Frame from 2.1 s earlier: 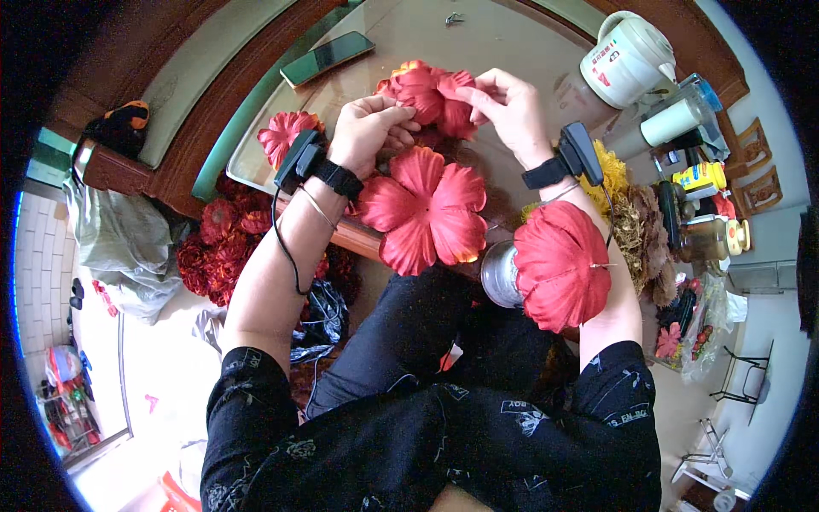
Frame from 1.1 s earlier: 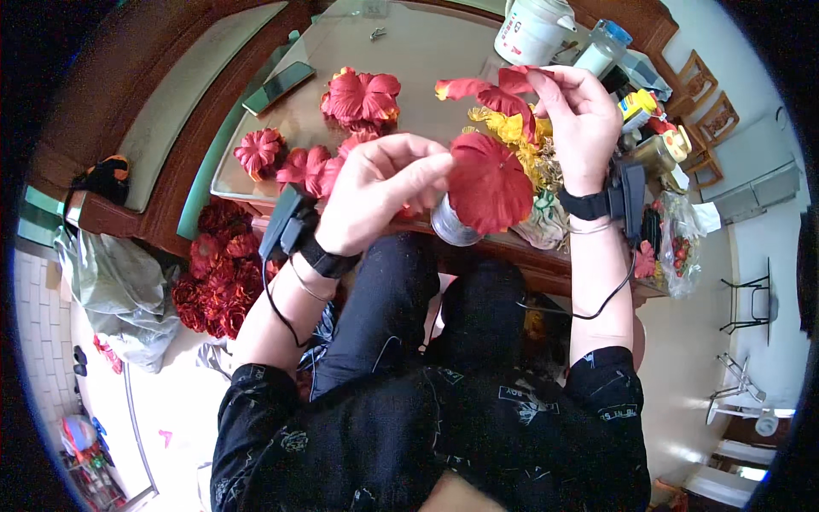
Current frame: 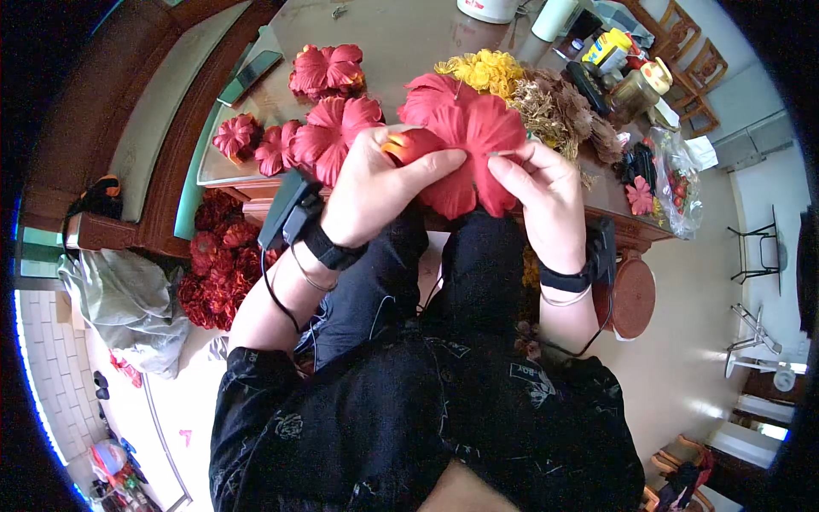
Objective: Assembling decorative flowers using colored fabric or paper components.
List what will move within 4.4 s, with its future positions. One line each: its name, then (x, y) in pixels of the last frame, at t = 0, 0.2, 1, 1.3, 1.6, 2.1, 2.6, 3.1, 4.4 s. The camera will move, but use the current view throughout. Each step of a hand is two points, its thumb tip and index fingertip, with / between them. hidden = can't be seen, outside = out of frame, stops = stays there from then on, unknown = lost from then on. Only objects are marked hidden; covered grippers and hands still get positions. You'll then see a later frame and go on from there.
medium red fabric petal layer: (471, 156) (473, 109) (461, 91) (460, 91) (457, 97) (457, 103) (454, 104) (453, 106) (446, 108)
left hand: (451, 162)/(457, 155) (450, 106)/(461, 100) (439, 75)/(446, 71) (438, 75)/(445, 69) (437, 83)/(442, 77) (435, 91)/(439, 91) (444, 94)/(444, 97) (445, 98)/(449, 96) (432, 104)/(435, 98)
right hand: (495, 161)/(490, 159) (504, 110)/(492, 106) (495, 83)/(485, 90) (495, 82)/(484, 91) (489, 97)/(478, 96) (482, 102)/(475, 108) (475, 110)/(471, 122) (466, 121)/(471, 134) (470, 108)/(467, 89)

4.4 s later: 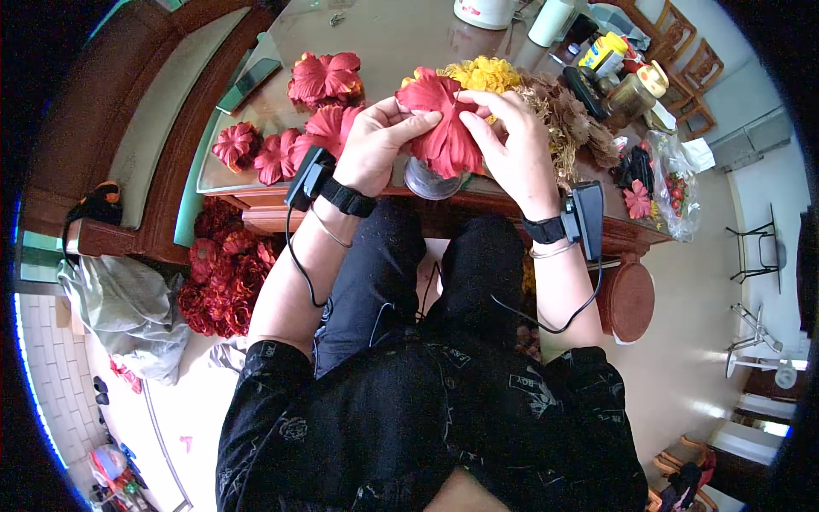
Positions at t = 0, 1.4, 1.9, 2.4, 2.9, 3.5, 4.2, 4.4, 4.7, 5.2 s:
large red fabric petal layer: (330, 133) (330, 133) (330, 147) (328, 149) (298, 158) (338, 194) (435, 141) (451, 114) (456, 108) (453, 106)
left hand: (430, 113)/(433, 106) (308, 193)/(309, 191) (319, 194)/(317, 190) (331, 183)/(317, 169) (334, 187)/(324, 166) (326, 199)/(327, 189) (408, 144)/(413, 132) (428, 107)/(434, 98) (435, 96)/(440, 88) (432, 89)/(434, 77)
right hand: (467, 116)/(465, 98) (340, 185)/(348, 163) (343, 173)/(350, 163) (344, 152)/(350, 147) (357, 146)/(363, 135) (359, 242)/(353, 221) (478, 136)/(479, 124) (494, 106)/(490, 100) (491, 89)/(483, 88) (485, 85)/(482, 86)

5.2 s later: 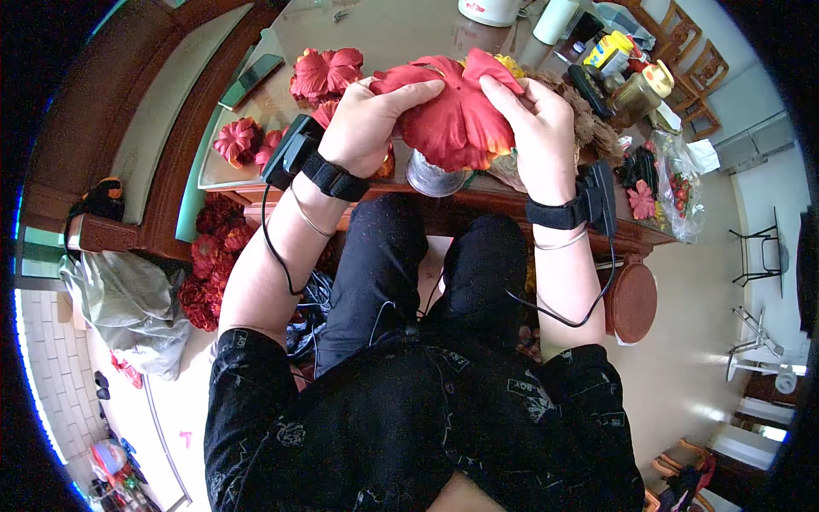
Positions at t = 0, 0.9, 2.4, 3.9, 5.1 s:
left hand: (435, 85)/(436, 74) (427, 82)/(436, 76) (427, 87)/(436, 80) (431, 85)/(434, 76) (432, 106)/(435, 99)
right hand: (488, 82)/(485, 83) (486, 79)/(485, 80) (485, 77)/(485, 81) (471, 80)/(464, 92) (480, 112)/(484, 96)

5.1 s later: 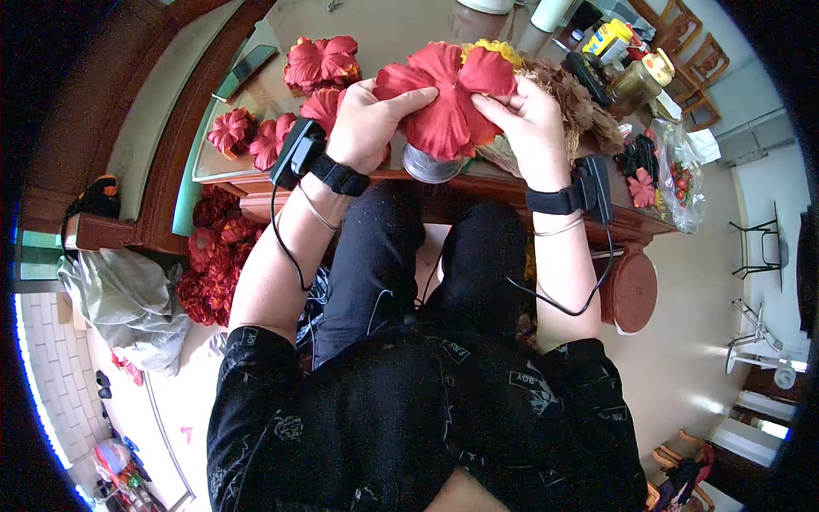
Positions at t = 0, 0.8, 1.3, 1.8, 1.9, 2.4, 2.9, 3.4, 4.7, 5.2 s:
left hand: (426, 91)/(430, 83) (388, 102)/(406, 101) (382, 102)/(396, 103) (402, 122)/(409, 116) (402, 123)/(409, 118) (400, 124)/(407, 121) (399, 127)/(409, 121) (386, 102)/(397, 123) (365, 171)/(376, 183) (313, 193)/(319, 192)
right hand: (476, 96)/(480, 80) (518, 95)/(503, 81) (517, 95)/(504, 83) (513, 95)/(502, 89) (516, 91)/(505, 83) (523, 49)/(492, 51) (513, 78)/(503, 79) (496, 94)/(491, 90) (506, 154)/(509, 153) (345, 171)/(350, 142)

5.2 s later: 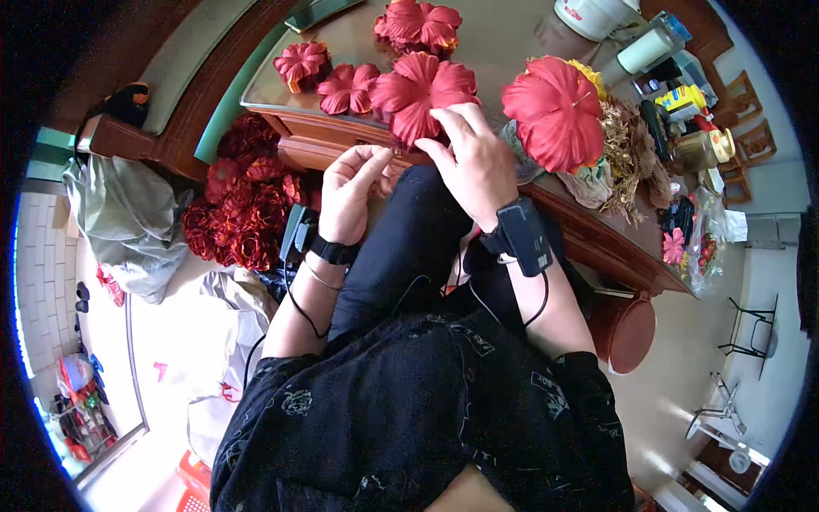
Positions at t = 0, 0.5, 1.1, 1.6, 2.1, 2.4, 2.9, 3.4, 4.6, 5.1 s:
large red fabric petal layer: (424, 93) (422, 94) (421, 95) (421, 95) (419, 96) (423, 88) (421, 83) (417, 97) (489, 140) (577, 103)
left hand: (382, 154)/(387, 154) (390, 152)/(392, 151) (395, 146)/(392, 142) (401, 130)/(402, 126) (389, 131)/(390, 128) (412, 129)/(410, 110) (424, 132)/(420, 119) (402, 132)/(401, 122) (460, 143)/(466, 125) (560, 86)/(568, 84)
right hand: (426, 143)/(440, 115) (421, 132)/(432, 120) (427, 112)/(434, 109) (428, 110)/(437, 110) (437, 100)/(442, 105) (438, 98)/(442, 103) (442, 91)/(444, 96) (457, 105)/(466, 100) (527, 165)/(531, 148) (624, 120)/(611, 106)

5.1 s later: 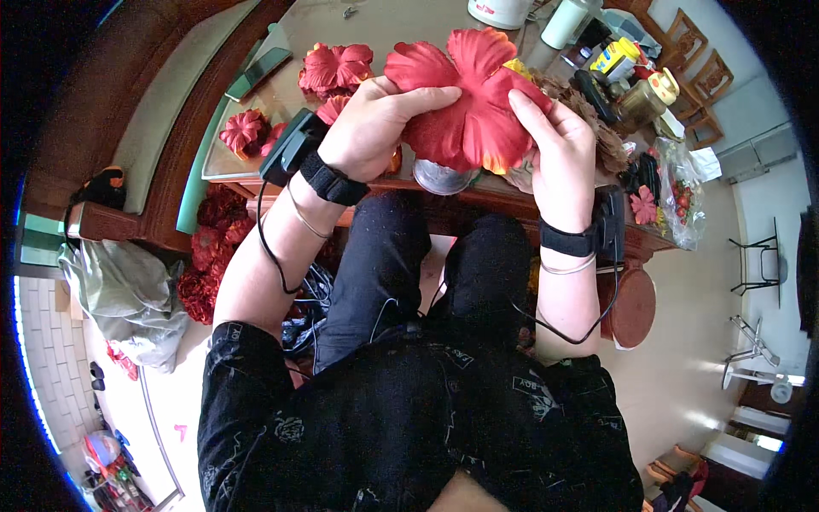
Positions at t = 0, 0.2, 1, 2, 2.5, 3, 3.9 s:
left hand: (445, 89)/(457, 84) (449, 86)/(458, 80) (450, 79)/(456, 75) (452, 86)/(456, 83) (454, 98)/(457, 95) (444, 102)/(452, 99) (410, 132)/(416, 127)
right hand: (520, 96)/(508, 88) (519, 94)/(508, 90) (514, 86)/(508, 84) (515, 99)/(506, 95) (503, 117)/(498, 108) (503, 120)/(496, 120) (509, 172)/(511, 165)

